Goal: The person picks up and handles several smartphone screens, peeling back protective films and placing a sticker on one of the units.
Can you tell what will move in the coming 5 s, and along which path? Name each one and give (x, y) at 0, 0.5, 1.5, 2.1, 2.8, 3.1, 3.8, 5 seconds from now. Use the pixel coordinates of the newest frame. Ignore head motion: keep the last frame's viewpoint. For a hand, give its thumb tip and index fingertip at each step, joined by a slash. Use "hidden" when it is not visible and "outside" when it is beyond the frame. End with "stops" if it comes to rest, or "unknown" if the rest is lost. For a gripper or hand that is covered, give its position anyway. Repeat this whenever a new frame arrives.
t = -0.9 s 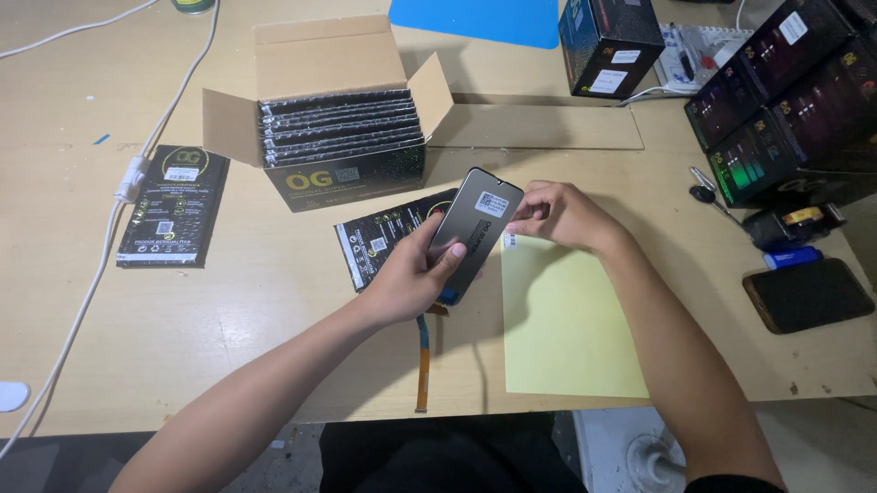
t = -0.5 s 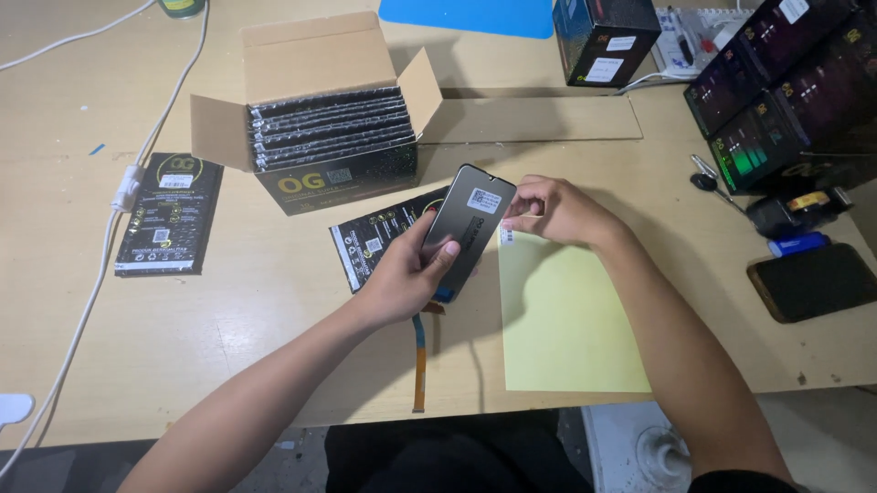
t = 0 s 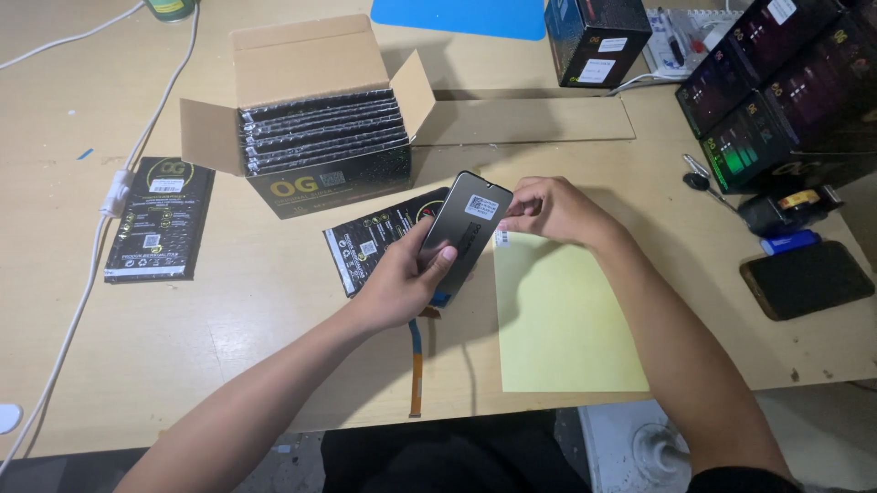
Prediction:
small white barcode sticker: (502, 237) (502, 237) (502, 237) (502, 237) (501, 238) (501, 239) hidden (477, 227)

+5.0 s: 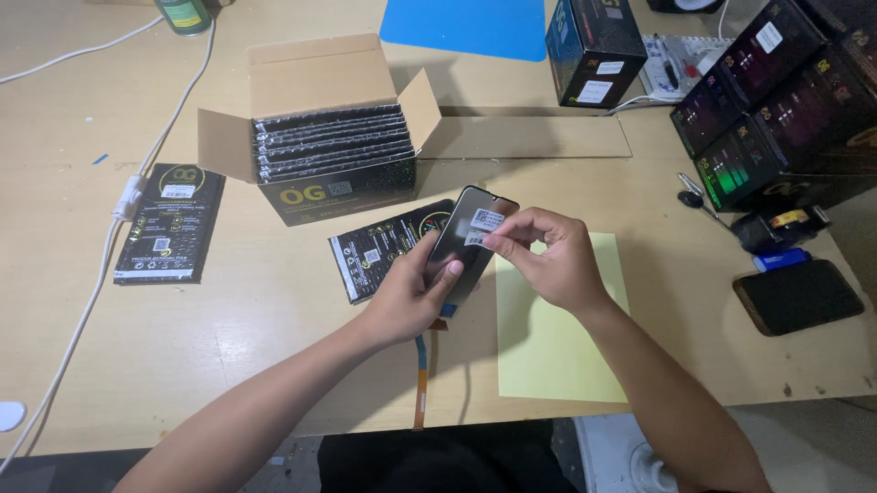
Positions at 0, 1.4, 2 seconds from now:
smartphone screen with orange flex cable: (466, 248) (492, 273) (495, 235)
small white barcode sticker: (477, 237) hidden (513, 215)
left hand: (467, 266)/(471, 263) (492, 294)/(493, 292) (433, 231)/(467, 237)
right hand: (488, 241)/(493, 234) (488, 265)/(511, 247) (530, 217)/(529, 181)

